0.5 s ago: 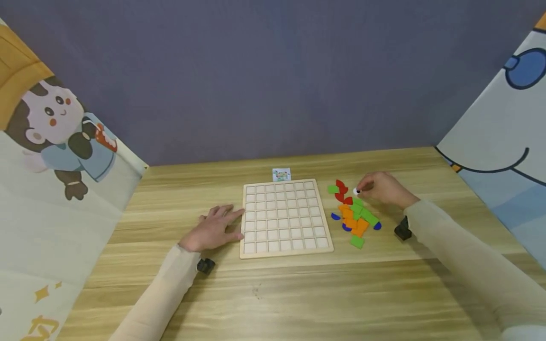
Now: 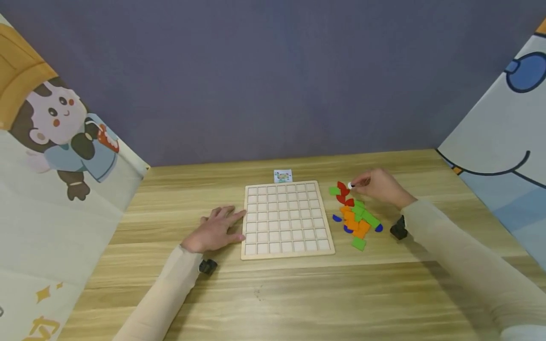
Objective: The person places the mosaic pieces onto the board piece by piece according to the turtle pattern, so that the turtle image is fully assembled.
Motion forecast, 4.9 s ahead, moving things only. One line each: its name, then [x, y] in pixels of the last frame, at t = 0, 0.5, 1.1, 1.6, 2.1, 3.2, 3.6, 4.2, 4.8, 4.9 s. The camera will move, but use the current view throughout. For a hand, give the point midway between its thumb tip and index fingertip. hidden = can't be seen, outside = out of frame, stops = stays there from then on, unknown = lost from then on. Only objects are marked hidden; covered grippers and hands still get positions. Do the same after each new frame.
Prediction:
white eye piece: [351, 186] [305, 184] [262, 195] [251, 199] stops
green square piece: [334, 190] [334, 190] [334, 190] [334, 190] [334, 190] [334, 190] [334, 191] [330, 188] [300, 188] [291, 192]
right hand: [355, 190] [309, 188] [265, 200] [252, 201] [252, 201] [334, 181] [337, 194] [333, 191] [305, 193] [295, 197]

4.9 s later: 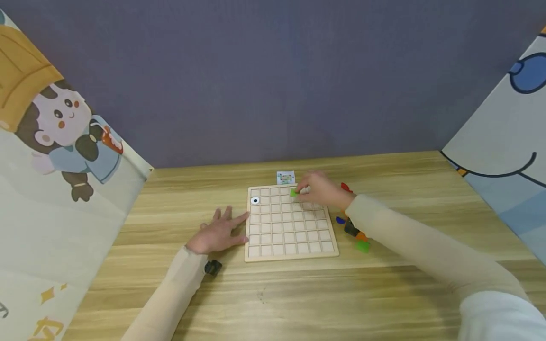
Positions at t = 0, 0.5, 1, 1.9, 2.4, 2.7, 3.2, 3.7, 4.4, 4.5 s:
green square piece: [293, 193] [258, 208] stops
red quarter-circle piece: [344, 186] [344, 186] [344, 186] [344, 186] [344, 188] [344, 189] [342, 188] [322, 185] [267, 194] [267, 195]
right hand: [298, 198] [262, 211] [257, 212] [282, 198] [337, 187] [349, 192] [345, 193] [321, 190] [268, 201] [267, 201]

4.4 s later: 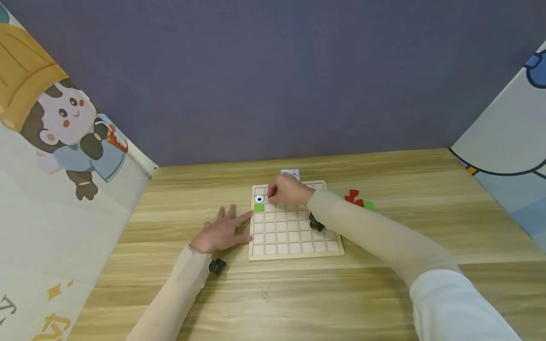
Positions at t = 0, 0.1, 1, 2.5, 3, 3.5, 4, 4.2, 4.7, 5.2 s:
green square piece: [366, 217] [366, 217] [366, 217] [366, 217] [366, 215] [346, 206] [296, 207] [282, 209] [266, 210] [267, 210]
right hand: [271, 201] [270, 201] [266, 203] [362, 205] [372, 223] [351, 211] [300, 212] [287, 213] [271, 214] [271, 214]

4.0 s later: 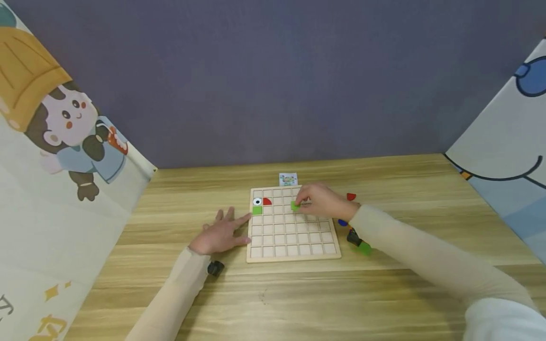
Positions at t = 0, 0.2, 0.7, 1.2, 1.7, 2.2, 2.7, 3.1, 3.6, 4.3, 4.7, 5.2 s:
green square piece: [295, 206] [282, 208] [266, 210] stops
green square piece: [365, 207] [365, 207] [365, 207] [365, 207] [365, 207] [365, 207] [366, 204] [362, 200] [323, 202] [269, 217] stops
right hand: [299, 211] [286, 212] [271, 213] [271, 214] [298, 204] [353, 201] [371, 209] [369, 204] [330, 206] [273, 220] stops

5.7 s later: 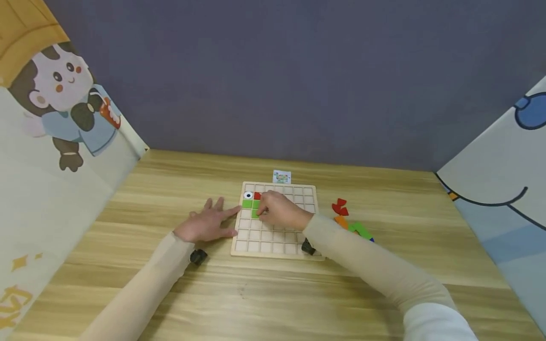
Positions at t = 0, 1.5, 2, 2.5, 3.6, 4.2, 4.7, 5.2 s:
red quarter-circle piece: [341, 202] [341, 202] [341, 202] hidden [340, 197] [337, 195] [326, 190] [287, 202]
right hand: [260, 219] [278, 211] [291, 209] [317, 204] [344, 200] [340, 199] [327, 195] [287, 207]

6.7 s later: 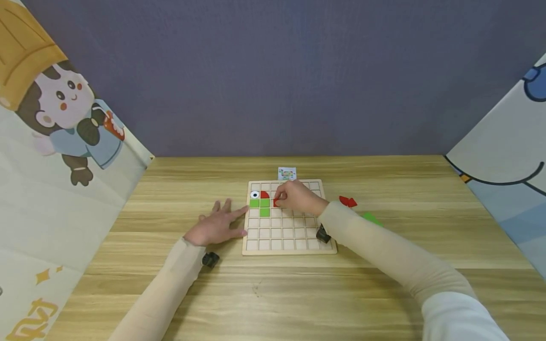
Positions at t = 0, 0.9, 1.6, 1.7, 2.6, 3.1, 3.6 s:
right hand: [277, 204] [276, 205] [274, 201] [274, 199] [277, 204] [295, 197] [341, 202]

